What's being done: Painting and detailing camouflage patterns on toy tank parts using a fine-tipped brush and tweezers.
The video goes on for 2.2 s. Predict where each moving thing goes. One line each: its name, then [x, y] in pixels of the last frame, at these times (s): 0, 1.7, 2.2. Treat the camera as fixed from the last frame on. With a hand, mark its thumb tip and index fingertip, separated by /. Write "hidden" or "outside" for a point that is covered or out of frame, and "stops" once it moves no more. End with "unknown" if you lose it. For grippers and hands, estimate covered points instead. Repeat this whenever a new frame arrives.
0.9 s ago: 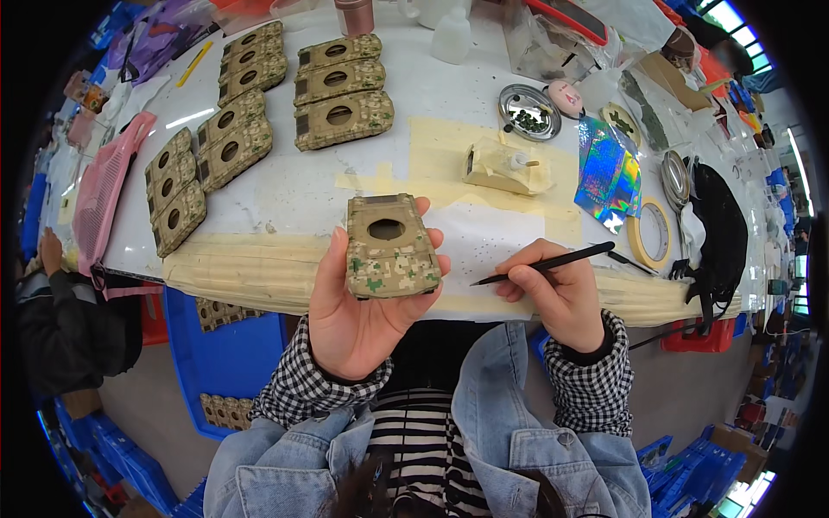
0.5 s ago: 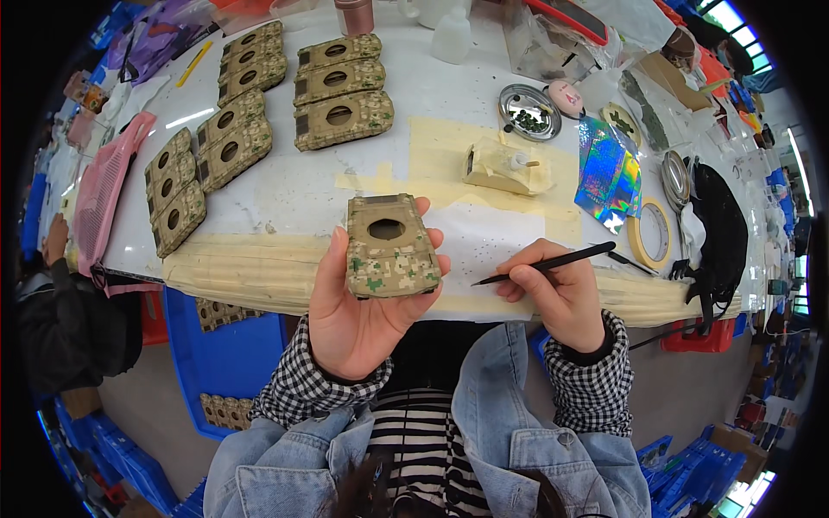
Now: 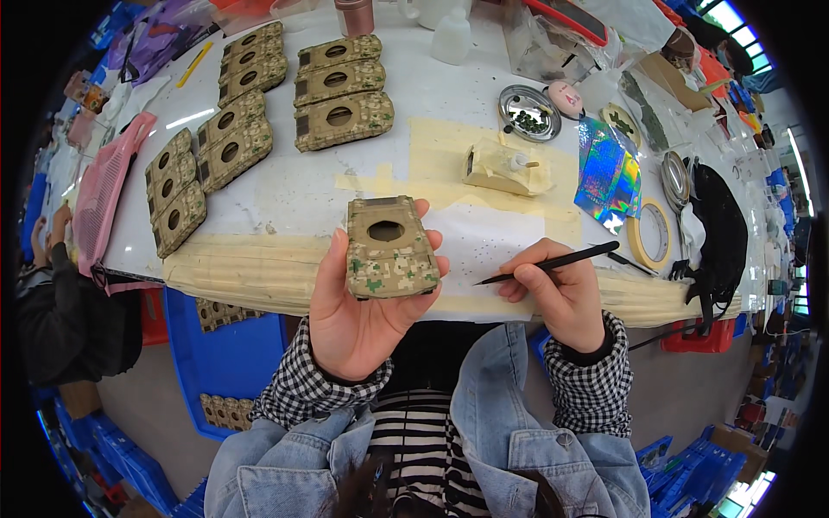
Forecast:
black tweezers: [548, 264] [571, 275] [571, 276]
right hand: [518, 268]/[508, 270] [539, 270]/[512, 257] [538, 270]/[511, 257]

